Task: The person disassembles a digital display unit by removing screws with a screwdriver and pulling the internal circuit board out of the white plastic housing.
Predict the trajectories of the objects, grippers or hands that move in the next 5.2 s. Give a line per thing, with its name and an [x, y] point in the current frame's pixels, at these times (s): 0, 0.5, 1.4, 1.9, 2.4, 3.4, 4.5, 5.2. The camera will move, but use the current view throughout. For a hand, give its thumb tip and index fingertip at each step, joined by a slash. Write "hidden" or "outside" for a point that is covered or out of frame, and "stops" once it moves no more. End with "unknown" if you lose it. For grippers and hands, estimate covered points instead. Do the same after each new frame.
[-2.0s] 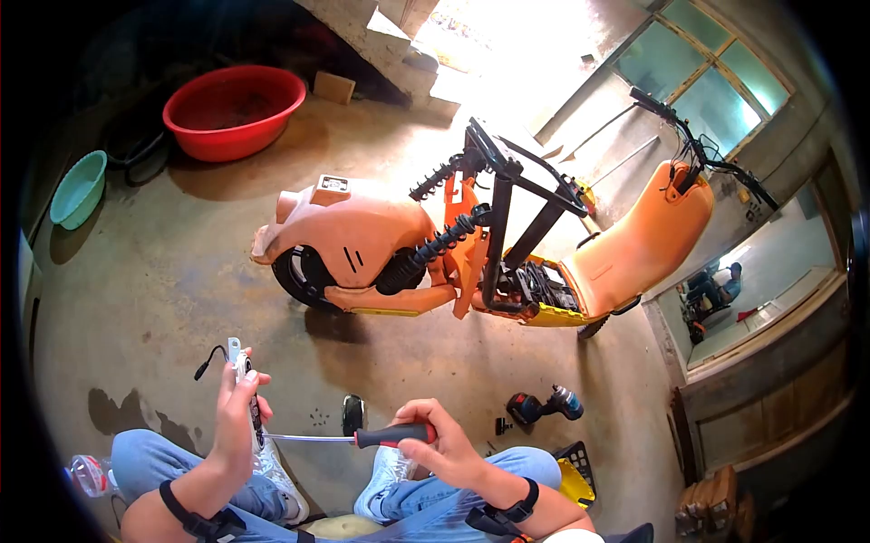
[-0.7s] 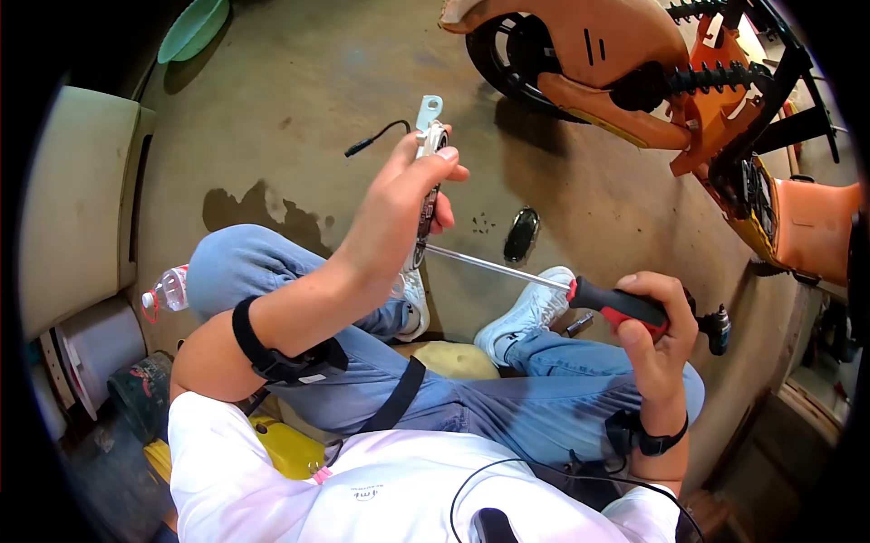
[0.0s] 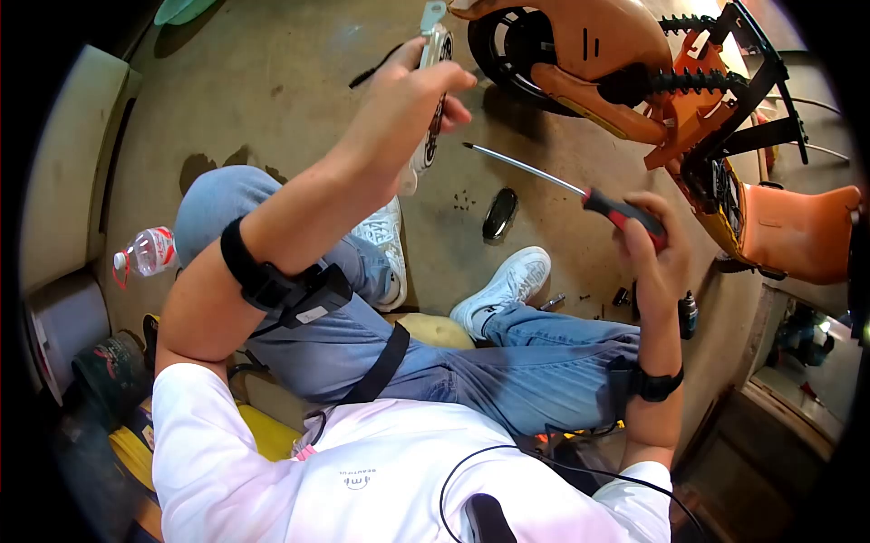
digital display unit in white housing: [431, 102] [432, 127] [430, 118] [400, 95] [449, 92] [501, 78] [469, 61] [458, 75]
red and black screwdriver: [586, 198] [498, 220] [495, 217] [605, 169] [649, 218] [652, 201] [639, 201] [633, 247]
small black screw: hidden hidden hidden [486, 91] [501, 113] [536, 91] [520, 79] [469, 156]
left hand: [467, 72]/[456, 50] [453, 79]/[446, 75] [461, 86]/[455, 68] [439, 50]/[421, 37] [495, 51]/[482, 30] [545, 69]/[523, 39] [526, 61]/[489, 9] [500, 39]/[490, 2]
right hand: [628, 218]/[627, 198] [496, 210]/[506, 200] [494, 208]/[503, 199] [661, 191]/[641, 179] [713, 246]/[675, 222] [718, 216]/[676, 205] [707, 217]/[668, 205] [702, 271]/[675, 243]

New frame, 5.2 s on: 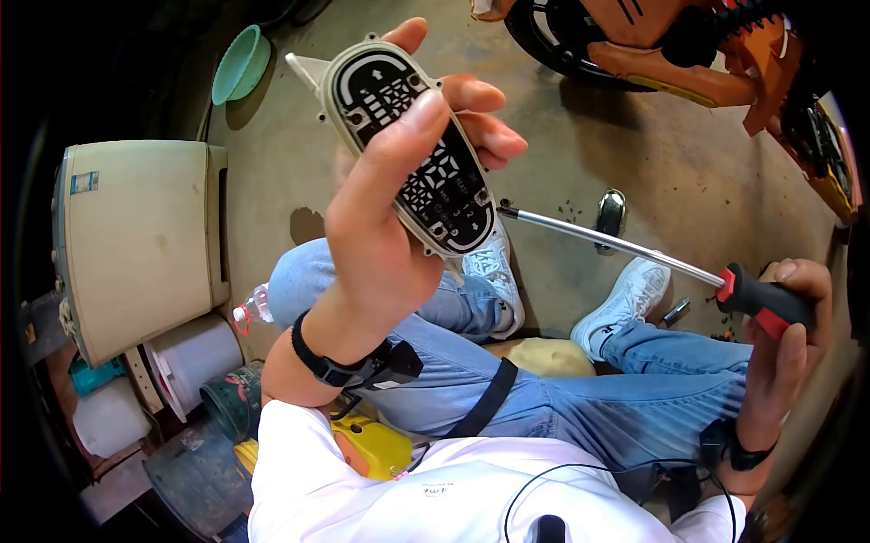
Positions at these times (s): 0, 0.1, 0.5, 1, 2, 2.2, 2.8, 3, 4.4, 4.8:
digital display unit in white housing: [411, 149] [421, 150] [452, 165] [451, 163] [435, 158] [447, 159] [414, 133] [417, 139] [450, 151] [455, 153]
red and black screwdriver: [722, 285] [731, 289] [755, 262] [748, 261] [749, 259] [746, 254] [741, 260] [719, 263] [688, 254] [687, 245]
small black screw: [504, 204] [507, 204] [541, 154] [532, 153] [538, 162] [539, 159] [521, 175] [511, 190] hidden hidden
left hand: [414, 95]/[422, 30] [439, 104]/[439, 38] [489, 136]/[481, 48] [512, 151]/[486, 48] [508, 166]/[471, 44] [505, 164]/[491, 54] [459, 118]/[432, 41] [435, 115]/[424, 43] [505, 166]/[441, 42] [498, 163]/[444, 48]
right hand: [802, 328]/[779, 266] [806, 335]/[786, 264] [827, 304]/[797, 249] [823, 302]/[794, 247] [819, 303]/[800, 250] [802, 308]/[803, 247] [803, 314]/[801, 249] [784, 319]/[791, 262] [779, 307]/[782, 223] [782, 292]/[773, 211]

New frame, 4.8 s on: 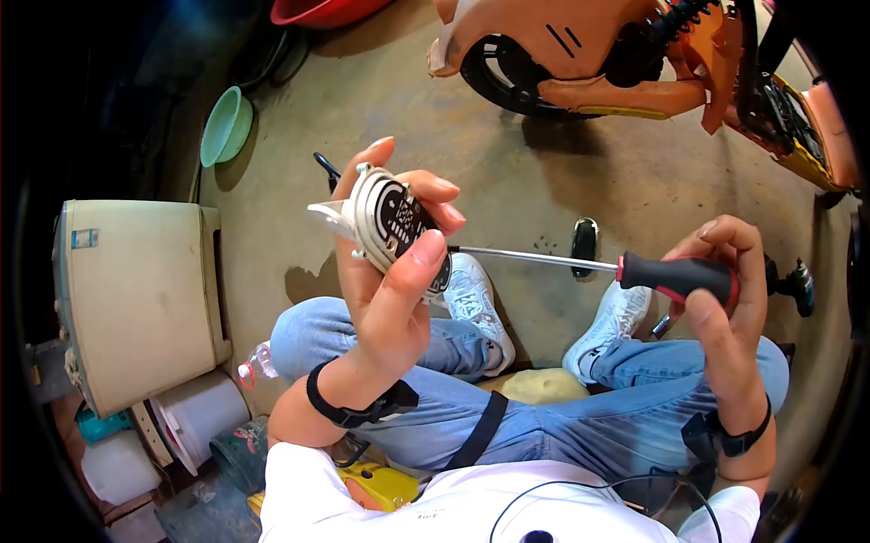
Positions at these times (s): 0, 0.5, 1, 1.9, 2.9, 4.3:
digital display unit in white housing: [398, 231] [388, 368] [368, 370] [390, 347] [388, 348] [400, 284]
red and black screwdriver: [618, 269] [648, 352] [646, 353] [653, 347] [657, 344] [620, 295]
left hand: [428, 236]/[383, 140] outside/[177, 476] [416, 386]/[324, 417] outside/[201, 429] outside/[193, 436] [416, 296]/[355, 189]
right hand: [717, 294]/[710, 214] [742, 364]/[736, 274] [735, 383]/[759, 259] [756, 366]/[763, 243] [748, 369]/[755, 234] [701, 328]/[714, 240]

